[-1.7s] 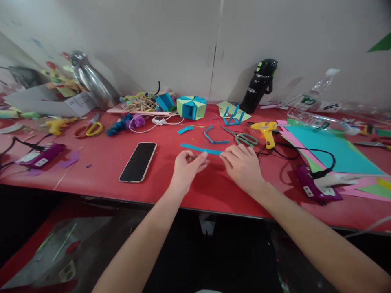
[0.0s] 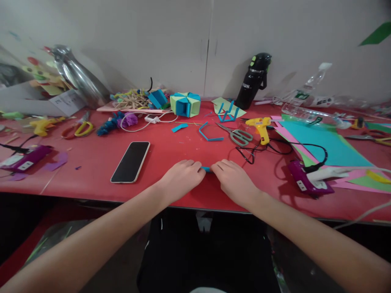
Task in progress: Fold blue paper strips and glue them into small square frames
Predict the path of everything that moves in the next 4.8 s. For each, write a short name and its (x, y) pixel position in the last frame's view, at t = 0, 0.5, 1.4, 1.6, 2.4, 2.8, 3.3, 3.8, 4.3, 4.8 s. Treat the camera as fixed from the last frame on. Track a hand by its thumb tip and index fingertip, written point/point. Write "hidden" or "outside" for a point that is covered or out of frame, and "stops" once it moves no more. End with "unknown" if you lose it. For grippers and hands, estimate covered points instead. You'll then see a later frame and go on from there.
left hand: (194, 174)/(195, 176) (193, 175)/(197, 174) (201, 188)/(201, 172) (192, 184)/(193, 170) (189, 182)/(190, 168) (193, 185)/(198, 169) (196, 185)/(199, 169) (199, 185)/(200, 169) (200, 185)/(203, 169) (197, 184)/(199, 168)
right hand: (223, 172)/(214, 176) (215, 172)/(210, 173) (213, 185)/(210, 172) (213, 184)/(210, 171) (227, 182)/(223, 173) (218, 186)/(215, 172) (212, 187)/(208, 173) (224, 185)/(218, 173) (219, 184)/(215, 170) (238, 186)/(233, 172)

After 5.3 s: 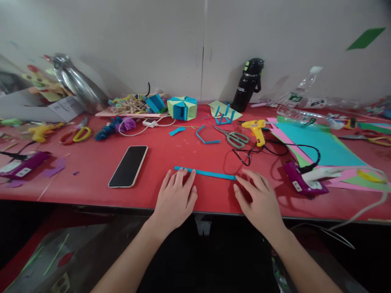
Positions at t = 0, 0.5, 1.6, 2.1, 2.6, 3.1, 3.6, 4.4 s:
long straight blue paper strip: (205, 173) (201, 165) (206, 157) (207, 145) (208, 142) (205, 142) stops
left hand: (192, 186)/(194, 171) (177, 137)/(179, 137) (192, 139)/(189, 136) (192, 127)/(189, 125) (202, 133)/(201, 133) (198, 129)/(196, 132) (188, 122)/(188, 124) (191, 124)/(190, 127)
right hand: (236, 186)/(236, 177) (212, 157)/(216, 164) (206, 161)/(208, 161) (202, 154)/(203, 157) (202, 152)/(204, 158) (204, 148)/(204, 155) (202, 149)/(202, 157) (202, 150)/(202, 157)

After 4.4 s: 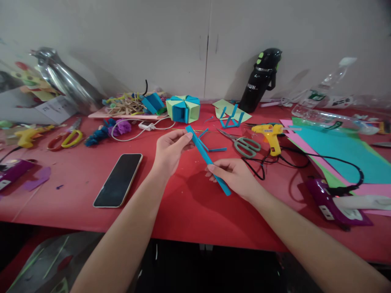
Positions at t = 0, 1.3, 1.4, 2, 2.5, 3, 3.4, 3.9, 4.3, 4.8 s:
long straight blue paper strip: (208, 160) (210, 159) (210, 159) (211, 155) (208, 149) (202, 143) (198, 143) (195, 145) (211, 127) (228, 127)
left hand: (193, 134)/(192, 136) (200, 141)/(198, 138) (200, 141)/(198, 138) (204, 143)/(203, 144) (205, 144)/(203, 144) (206, 145)/(204, 143) (203, 142)/(200, 142) (201, 145)/(197, 143) (200, 143)/(203, 139) (201, 136)/(201, 137)
right hand: (206, 166)/(206, 173) (209, 165)/(207, 172) (209, 165)/(208, 172) (210, 162)/(208, 168) (211, 161)/(210, 170) (209, 161)/(208, 173) (209, 160)/(207, 172) (206, 171)/(206, 159) (221, 155)/(219, 152) (235, 150)/(234, 146)

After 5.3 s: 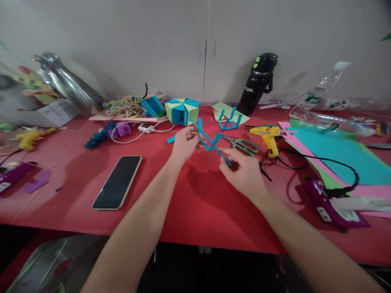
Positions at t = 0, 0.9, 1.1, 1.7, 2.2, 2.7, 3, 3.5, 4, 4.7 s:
long straight blue paper strip: (211, 142) (208, 141) (207, 144) (204, 142) (218, 152) (221, 156) (218, 157) stops
creased blue paper strip: (205, 145) (203, 143) (204, 144) (197, 139) (212, 151) (216, 156) (213, 158) stops
left hand: (201, 136)/(199, 132) (201, 138)/(198, 135) (201, 137)/(197, 134) (198, 133)/(196, 131) (215, 141)/(211, 134) (219, 134)/(217, 137) (212, 133)/(211, 132) (209, 130)/(206, 126) (213, 131)/(208, 128) (213, 131)/(208, 128)
right hand: (223, 160)/(219, 152) (222, 157)/(216, 146) (217, 161)/(211, 151) (212, 167)/(207, 154) (220, 150)/(216, 154) (213, 163)/(215, 167) (210, 166)/(212, 169) (209, 168)/(210, 173) stops

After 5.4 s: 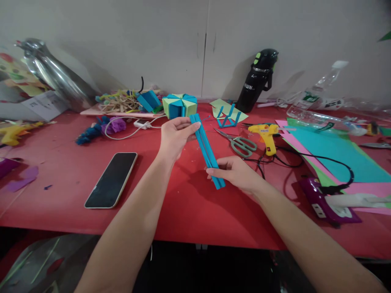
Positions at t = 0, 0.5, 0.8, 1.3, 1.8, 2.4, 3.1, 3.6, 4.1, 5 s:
long straight blue paper strip: (210, 151) (209, 150) (212, 149) (214, 148) (214, 151) (216, 148) (214, 157) (213, 160) (211, 165) (211, 165)
creased blue paper strip: (205, 153) (205, 152) (207, 150) (208, 150) (208, 153) (211, 150) (206, 156) (205, 161) stops
left hand: (203, 123)/(196, 122) (202, 123)/(195, 122) (207, 128)/(201, 122) (212, 136)/(207, 130) (212, 138)/(210, 134) (216, 139)/(213, 131) (221, 148)/(223, 145) (221, 151)/(219, 145) (219, 149)/(217, 145) (219, 147)/(218, 143)
right hand: (206, 171)/(207, 174) (207, 169)/(206, 174) (208, 166)/(208, 173) (209, 165)/(208, 171) (208, 166)/(208, 172) (208, 163)/(208, 167) (223, 148)/(223, 145) (223, 151)/(222, 151) (223, 153)/(218, 151) (226, 154)/(220, 149)

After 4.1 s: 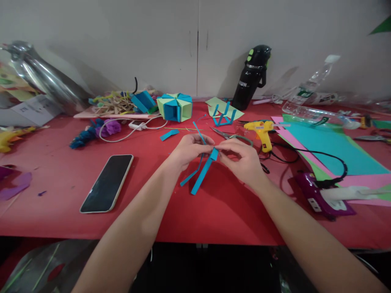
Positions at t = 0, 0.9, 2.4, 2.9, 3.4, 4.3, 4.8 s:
long straight blue paper strip: (208, 164) (207, 164) (206, 145) (209, 135) (208, 136) (206, 149) (212, 162)
creased blue paper strip: (201, 161) (199, 159) (198, 157) (200, 159) (199, 156) (208, 160) (208, 166)
left hand: (215, 147)/(213, 144) (214, 146)/(214, 142) (214, 147)/(217, 147) (223, 141)/(220, 143) (221, 144)/(219, 144) (214, 145)/(216, 143) (220, 154)/(220, 147)
right hand: (218, 152)/(213, 150) (221, 152)/(216, 148) (229, 147)/(226, 149) (229, 146)/(223, 149) (230, 146)/(223, 150) (224, 147)/(222, 140) (223, 147)/(224, 142)

